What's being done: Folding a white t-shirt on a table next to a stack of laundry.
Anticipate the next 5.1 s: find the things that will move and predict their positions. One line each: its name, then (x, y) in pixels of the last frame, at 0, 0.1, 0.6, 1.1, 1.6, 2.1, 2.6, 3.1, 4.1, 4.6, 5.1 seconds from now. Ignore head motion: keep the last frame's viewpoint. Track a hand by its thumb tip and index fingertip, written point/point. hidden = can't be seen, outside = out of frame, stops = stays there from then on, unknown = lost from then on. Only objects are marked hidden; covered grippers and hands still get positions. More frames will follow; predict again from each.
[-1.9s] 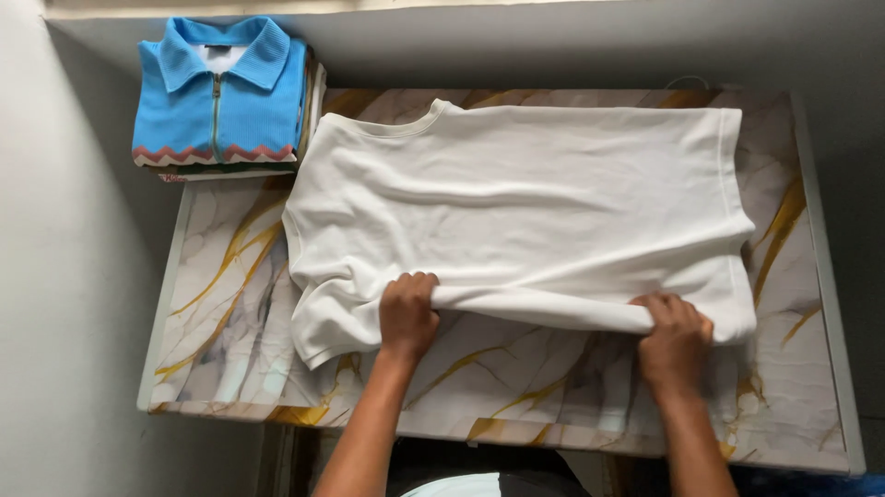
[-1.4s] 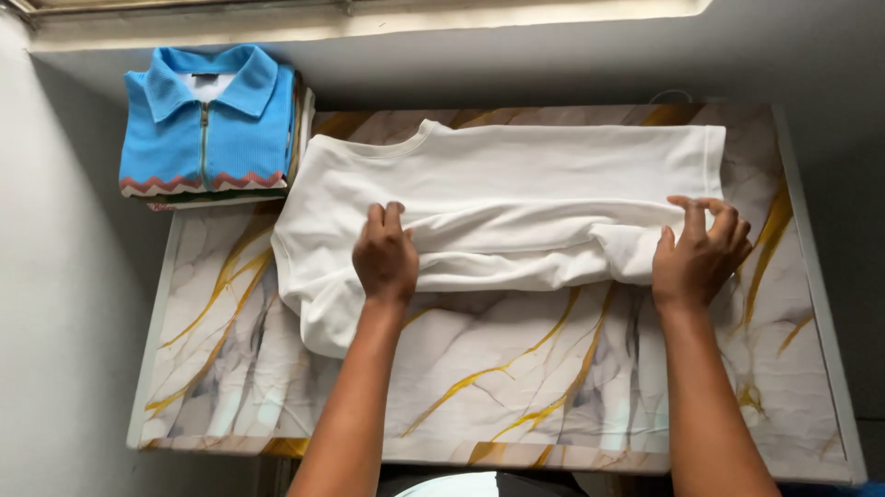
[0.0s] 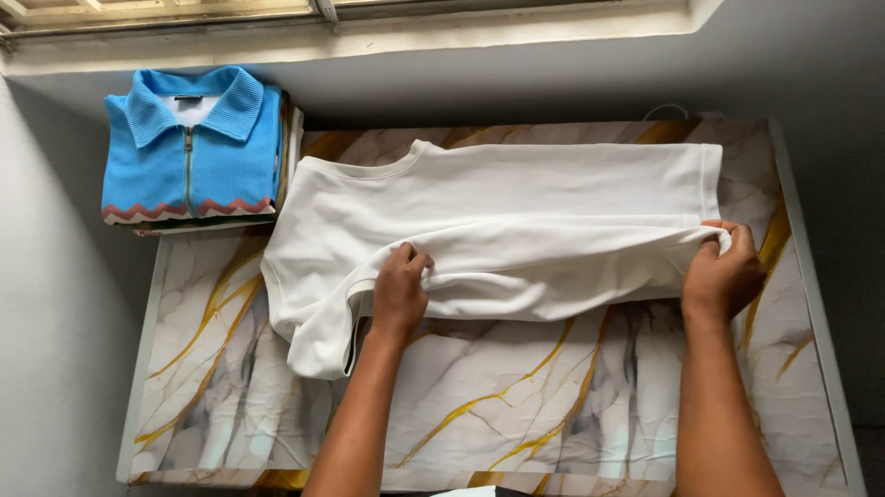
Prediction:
white sleeveless t-shirt: (498, 235) (501, 234) (493, 237) (499, 238) (495, 239) (486, 261) (485, 262) (476, 245) (478, 202) (467, 219) (471, 230)
left hand: (412, 276)/(427, 268) (410, 275)/(426, 268) (385, 263)/(399, 253) (398, 264)/(406, 263) (397, 268)/(396, 265) (421, 325)/(417, 326) (424, 288)/(419, 266) (434, 242)/(423, 207) (440, 140)/(423, 113) (384, 119)/(390, 88) (372, 151)/(375, 140)
right hand: (715, 242)/(710, 229) (716, 243)/(711, 227) (697, 259)/(674, 260) (702, 255)/(685, 251) (705, 267)/(693, 257) (671, 328)/(685, 339) (623, 276)/(620, 266) (571, 248)/(580, 229) (573, 123)/(585, 98) (643, 128)/(638, 91) (677, 144)/(673, 141)

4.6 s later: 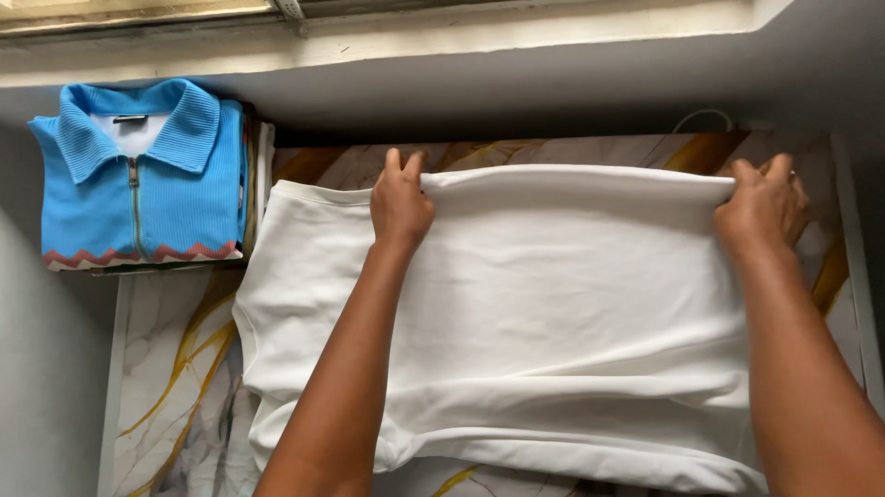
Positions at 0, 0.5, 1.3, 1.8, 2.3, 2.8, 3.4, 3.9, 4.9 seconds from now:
white sleeveless t-shirt: (505, 315) (512, 349) (531, 375) (527, 374) (525, 373) (505, 364) (516, 351) (521, 346) (531, 354)
left hand: (411, 194)/(420, 156) (396, 252)/(400, 240) (443, 338)/(430, 319) (473, 356)/(450, 312) (434, 321)/(399, 305) (367, 268)/(323, 280) (342, 250)/(339, 237) (317, 247)/(324, 238) (274, 210)/(330, 235)
right hand: (735, 216)/(733, 168) (786, 255)/(782, 252) (760, 362)/(770, 357) (759, 387)/(809, 383) (793, 372)/(823, 357) (613, 303)/(641, 278) (589, 273)/(625, 242) (539, 280)/(568, 247) (467, 298)/(453, 279)

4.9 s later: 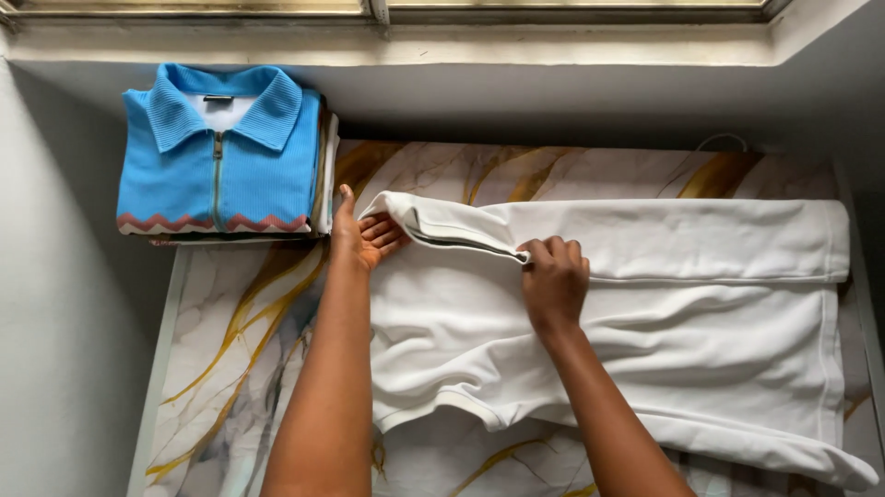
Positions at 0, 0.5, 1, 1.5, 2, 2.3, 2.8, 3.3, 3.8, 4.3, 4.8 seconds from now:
white sleeveless t-shirt: (588, 318) (595, 321) (589, 334) (602, 333) (628, 348) (663, 359) (676, 362) (701, 372) (700, 370) (695, 376) (670, 384)
left hand: (344, 184)/(385, 215) (379, 244)/(357, 230) (362, 250)/(352, 249) (448, 275)/(429, 254) (611, 335)/(621, 313) (625, 335)/(641, 314) (617, 329)/(626, 325) (644, 355)/(649, 329) (707, 406)/(716, 381) outside/(771, 485) outside
right hand: (533, 263)/(521, 245) (538, 297)/(521, 278) (561, 298)/(551, 285) (590, 313)/(586, 284) (764, 344)/(777, 316) (809, 351)/(833, 333) outside outside (787, 386)/(791, 361) (744, 363)/(727, 346) (694, 378)/(693, 330)

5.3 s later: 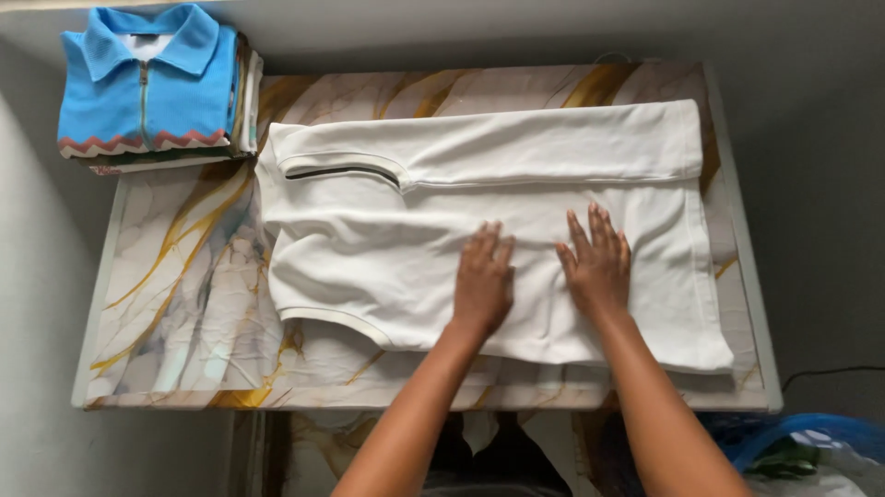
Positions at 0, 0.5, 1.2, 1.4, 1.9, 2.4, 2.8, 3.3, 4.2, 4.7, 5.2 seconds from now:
white sleeveless t-shirt: (487, 235) (487, 239) (488, 248) (491, 248) (500, 246) (496, 248) (502, 248) (500, 244) (486, 237) (490, 232) (492, 228)
left hand: (506, 266)/(513, 243) (495, 247)/(481, 233) (503, 285)/(510, 261) (506, 280)/(509, 252) (520, 300)/(496, 256) (528, 308)/(516, 274) (526, 308)/(507, 270) (535, 324)/(510, 269) (458, 297)/(444, 269) (500, 351)/(513, 325) (435, 323)/(447, 313)
right hand: (556, 245)/(571, 210) (569, 245)/(572, 226) (533, 274)/(554, 233) (536, 284)/(528, 254) (550, 302)/(558, 263) (608, 286)/(627, 264) (647, 283)/(672, 255) (563, 303)/(585, 265) (603, 322)/(617, 293) (582, 364)/(576, 333) (699, 353)/(674, 324)

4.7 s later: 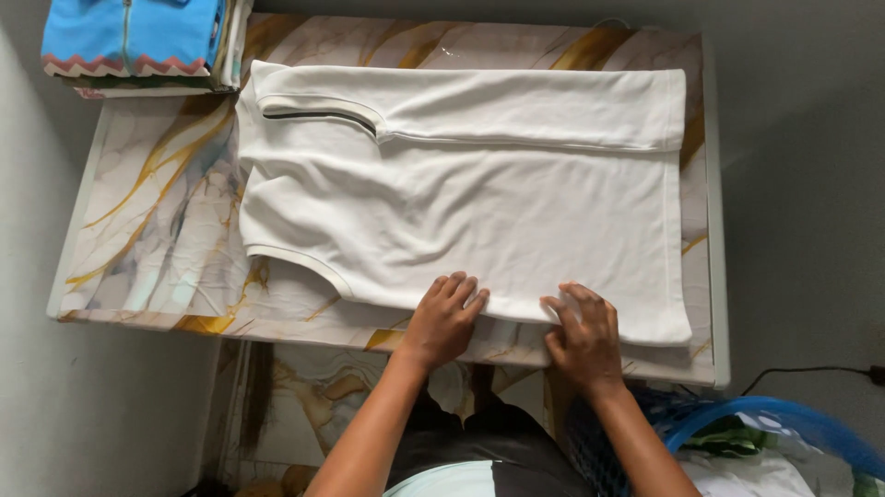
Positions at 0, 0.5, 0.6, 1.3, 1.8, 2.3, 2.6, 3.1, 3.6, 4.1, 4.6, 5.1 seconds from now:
white sleeveless t-shirt: (465, 193) (467, 189) (470, 188) (465, 165) (466, 173) (474, 164) (470, 165) (466, 168) (469, 166) (468, 166) (469, 161) (484, 169)
left hand: (469, 315)/(484, 289) (404, 285)/(417, 276) (404, 271)/(412, 267) (421, 166)/(406, 168) (419, 173)/(405, 167) (477, 194)/(469, 174) (472, 192)/(466, 168) (448, 143)/(453, 140) (447, 152)/(453, 146) (457, 165)/(456, 161) (470, 164)/(473, 149) (516, 184)/(484, 131)
right hand: (552, 331)/(546, 299) (670, 324)/(647, 294) (686, 316)/(666, 294) (680, 195)/(701, 197) (678, 187)/(701, 193) (629, 190)/(649, 168) (634, 189)/(649, 170) (651, 163)/(651, 155) (656, 165)/(657, 161) (676, 179)/(697, 169) (656, 163)/(673, 151) (633, 160)/(660, 132)

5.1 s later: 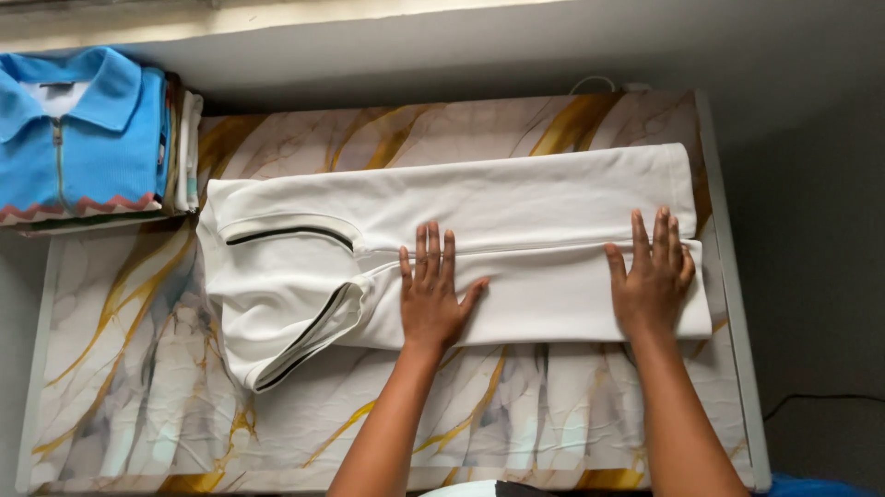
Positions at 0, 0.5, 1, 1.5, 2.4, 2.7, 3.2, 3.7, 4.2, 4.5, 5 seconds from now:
white sleeveless t-shirt: (451, 253) (451, 253) (451, 253) (451, 253) (451, 253) (451, 253) (461, 267) (455, 266) (454, 270) (454, 276) (457, 267)
left hand: (488, 280)/(449, 229) (491, 276)/(452, 224) (484, 273)/(450, 223) (467, 270)/(448, 229) (419, 297)/(428, 263) (380, 311)/(392, 277) (307, 356)/(324, 306) (259, 319)/(257, 292) (265, 318)/(254, 285) (246, 292)/(256, 286) (250, 298)/(247, 291)
right hand: (610, 247)/(636, 213) (529, 261)/(554, 216) (528, 260)/(548, 220) (473, 260)/(490, 227) (466, 263)/(483, 230) (471, 267)/(488, 235) (396, 304)/(390, 272) (386, 306)/(378, 268) (306, 284)/(319, 271) (301, 281)/(332, 251) (291, 284)/(303, 257)

